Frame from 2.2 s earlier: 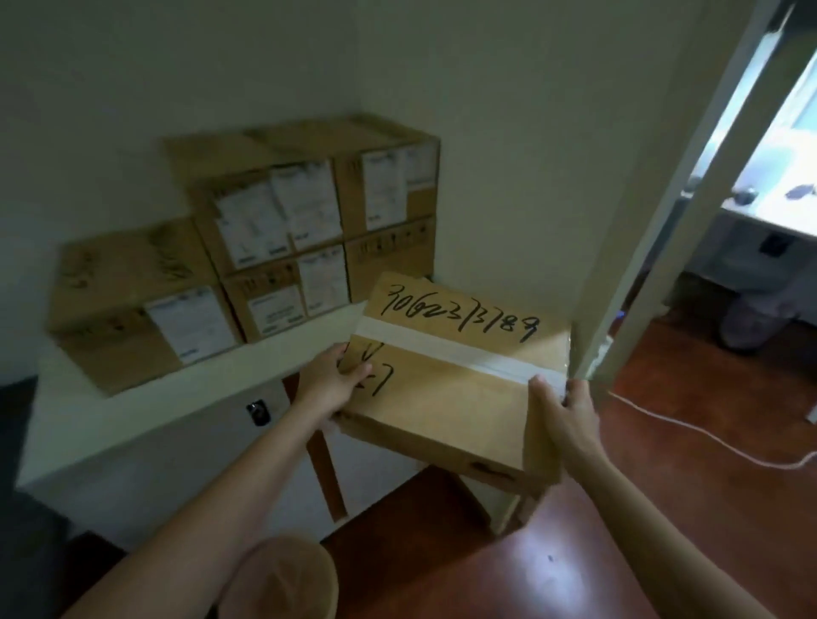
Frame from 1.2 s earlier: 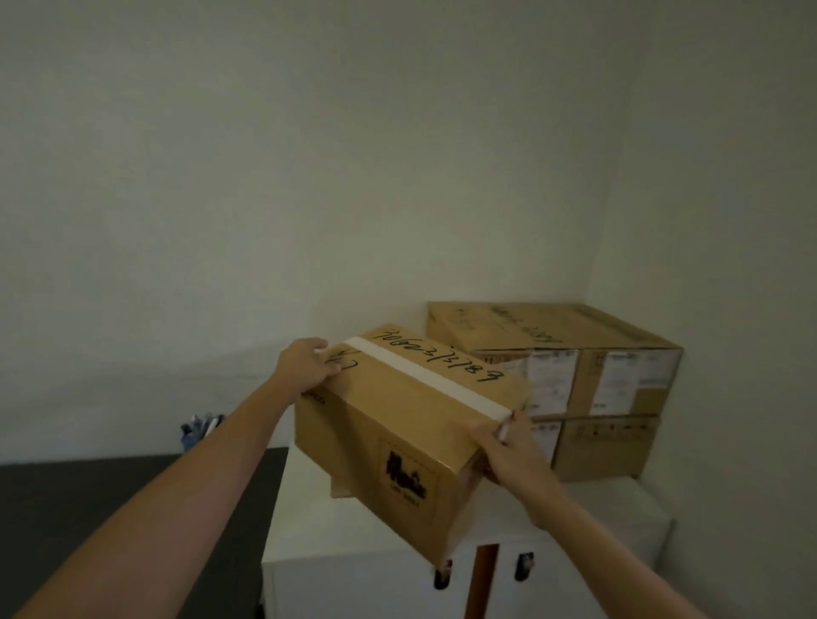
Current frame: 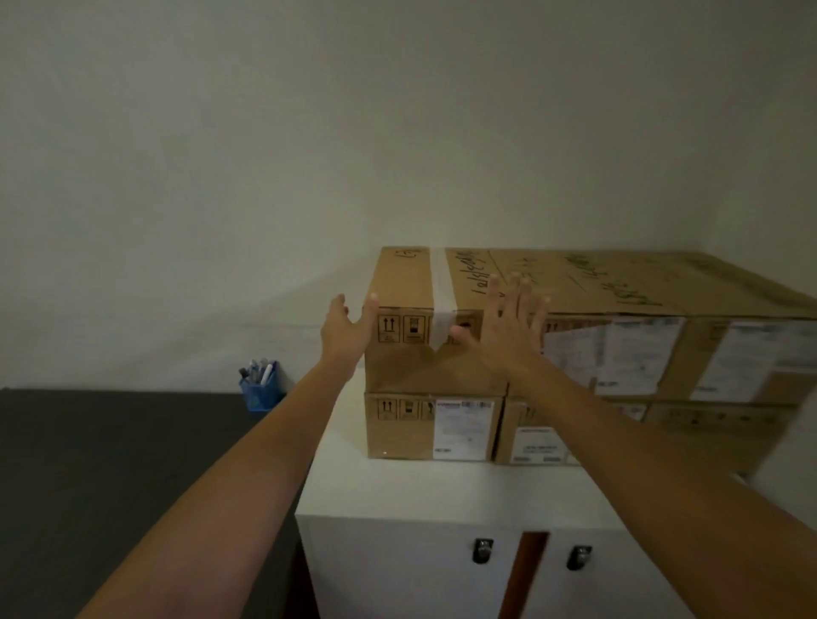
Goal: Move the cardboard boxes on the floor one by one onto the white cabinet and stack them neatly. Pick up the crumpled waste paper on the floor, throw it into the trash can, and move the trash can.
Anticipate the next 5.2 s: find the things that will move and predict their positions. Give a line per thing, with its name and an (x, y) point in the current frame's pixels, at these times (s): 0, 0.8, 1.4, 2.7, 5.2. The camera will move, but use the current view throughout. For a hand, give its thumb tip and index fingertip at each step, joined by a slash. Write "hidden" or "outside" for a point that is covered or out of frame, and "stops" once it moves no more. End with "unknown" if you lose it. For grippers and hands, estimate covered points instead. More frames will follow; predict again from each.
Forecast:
left hand: (375, 292)/(345, 295) outside outside outside outside
right hand: (452, 321)/(497, 276) outside outside outside outside

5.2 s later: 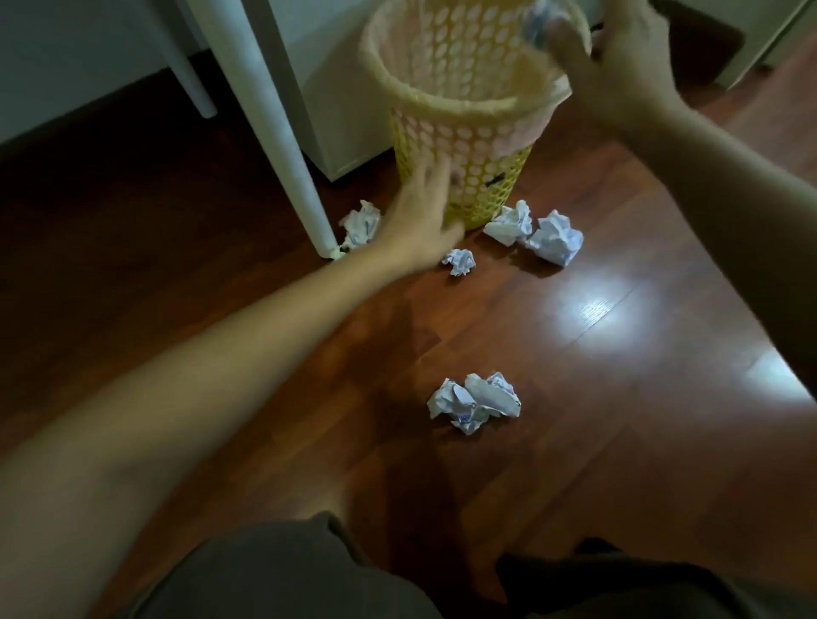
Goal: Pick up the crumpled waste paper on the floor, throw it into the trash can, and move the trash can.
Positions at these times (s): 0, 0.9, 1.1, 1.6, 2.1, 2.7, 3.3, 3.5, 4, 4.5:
small white crumpled paper: (541, 23) (526, 347) (594, 147) hidden hidden hidden hidden hidden hidden hidden
large white crumpled paper: (474, 401) (458, 201) outside hidden hidden hidden hidden hidden hidden hidden
grayish white crumpled paper: (360, 225) (360, 225) (360, 225) (367, 203) (376, 172) hidden hidden hidden hidden hidden
small yellowish crumpled paper: (348, 277) (348, 277) (348, 277) (348, 277) (348, 277) (362, 187) (384, 47) (455, 72) (473, 117) hidden
elongated printed crumpled paper: (457, 260) (457, 260) (457, 260) (457, 260) (422, 243) (511, 168) hidden hidden hidden hidden
white crumpled paper: (509, 223) (509, 223) (509, 223) (509, 223) (509, 223) (509, 223) (509, 223) (509, 223) (517, 226) outside
bluish white crumpled paper: (555, 239) (555, 239) (555, 239) (555, 239) (555, 239) (555, 239) (555, 239) (555, 254) (642, 195) outside
left hand: (464, 221)/(453, 173) (435, 219)/(463, 182) outside (386, 219)/(376, 170) (391, 171)/(389, 135) (385, 189)/(380, 179) (409, 44)/outside (495, 49)/outside (512, 243)/(529, 228) outside
right hand: outside (517, 353)/(511, 329) (566, 161)/(590, 110) (483, 161)/(485, 135) (414, 259)/(427, 211) (517, 179)/(516, 152) (531, 215)/(555, 174) (537, 266)/(550, 232) (622, 197)/(639, 184) outside

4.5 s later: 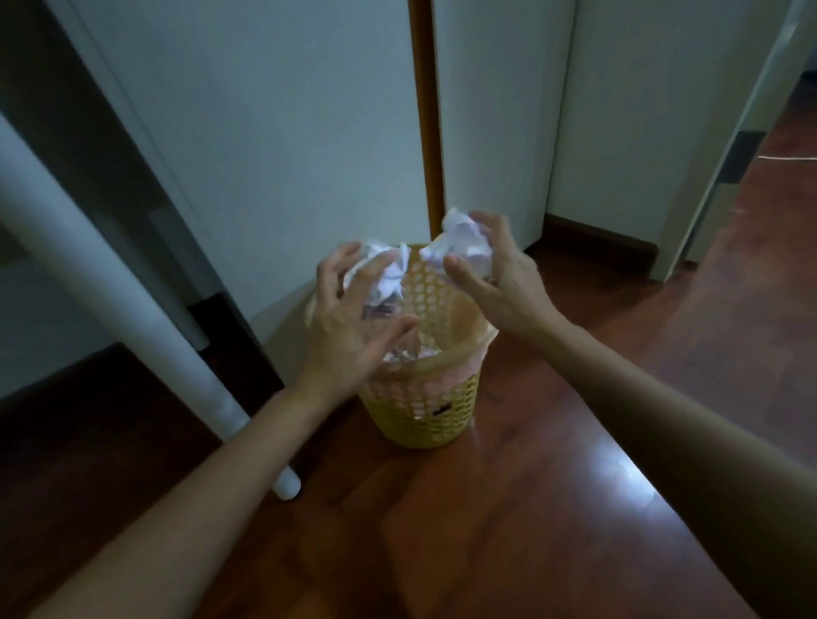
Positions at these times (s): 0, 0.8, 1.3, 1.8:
yellow plastic trash can: (415, 347) (406, 459) outside (30, 502)
left hand: (413, 307)/(391, 253) (281, 506)/(276, 491) outside outside
right hand: (445, 255)/(461, 228) (507, 420)/(489, 381) (312, 559)/(305, 495) (100, 452)/(118, 470)

